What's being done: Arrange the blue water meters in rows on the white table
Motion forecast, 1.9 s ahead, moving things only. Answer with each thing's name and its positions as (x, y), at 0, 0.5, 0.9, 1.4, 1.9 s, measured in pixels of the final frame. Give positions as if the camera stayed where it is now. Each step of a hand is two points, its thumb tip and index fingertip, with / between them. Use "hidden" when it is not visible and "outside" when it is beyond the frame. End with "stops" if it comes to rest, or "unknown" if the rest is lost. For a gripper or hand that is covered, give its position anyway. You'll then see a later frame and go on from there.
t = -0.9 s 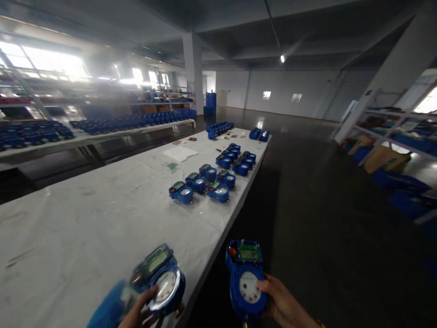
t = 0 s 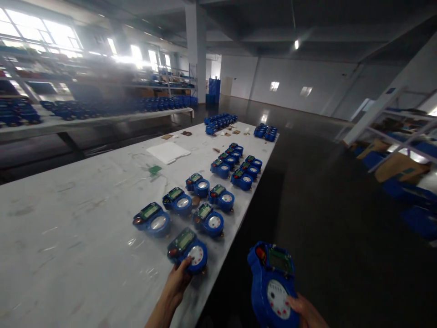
blue water meter: (189, 251) (189, 251) (189, 250) (177, 249) (175, 253)
blue water meter: (248, 310) (248, 252) (237, 251) (201, 263) (131, 302)
left hand: (191, 257)/(188, 258) (188, 255)/(187, 259) (189, 255)/(189, 260) (182, 269)/(182, 269) unknown

